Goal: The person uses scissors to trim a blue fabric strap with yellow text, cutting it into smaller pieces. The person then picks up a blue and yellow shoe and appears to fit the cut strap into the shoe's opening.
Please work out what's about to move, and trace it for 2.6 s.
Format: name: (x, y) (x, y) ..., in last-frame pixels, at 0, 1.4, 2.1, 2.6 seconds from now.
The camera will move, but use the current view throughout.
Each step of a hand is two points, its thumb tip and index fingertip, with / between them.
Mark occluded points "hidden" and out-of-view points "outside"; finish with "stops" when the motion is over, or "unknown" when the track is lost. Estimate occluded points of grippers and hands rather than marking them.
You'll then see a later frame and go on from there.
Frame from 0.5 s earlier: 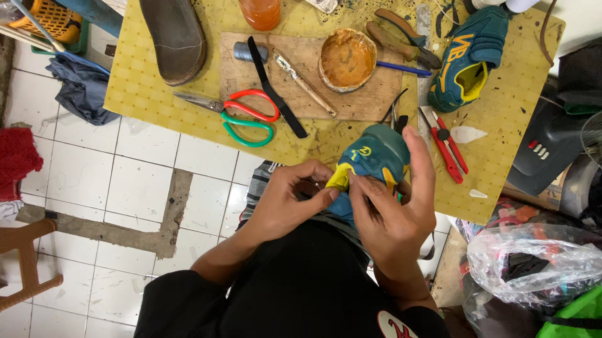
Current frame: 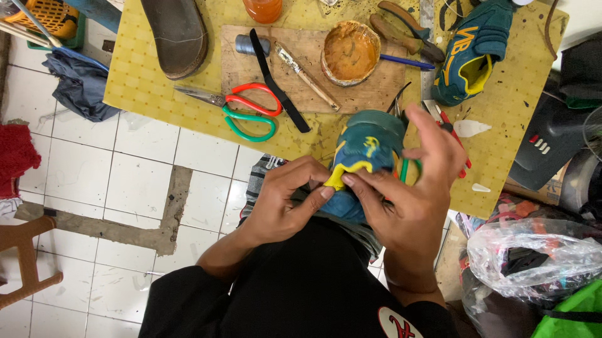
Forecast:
blue and yellow shoe: (364, 158) (343, 159) (352, 158) (350, 160)
left hand: (334, 187)/(332, 188) (323, 186)/(322, 189) (323, 196)/(326, 195) (327, 194)/(327, 196)
right hand: (349, 171)/(353, 170) (349, 182)/(339, 169) (346, 182)/(334, 177) (345, 181)/(359, 161)

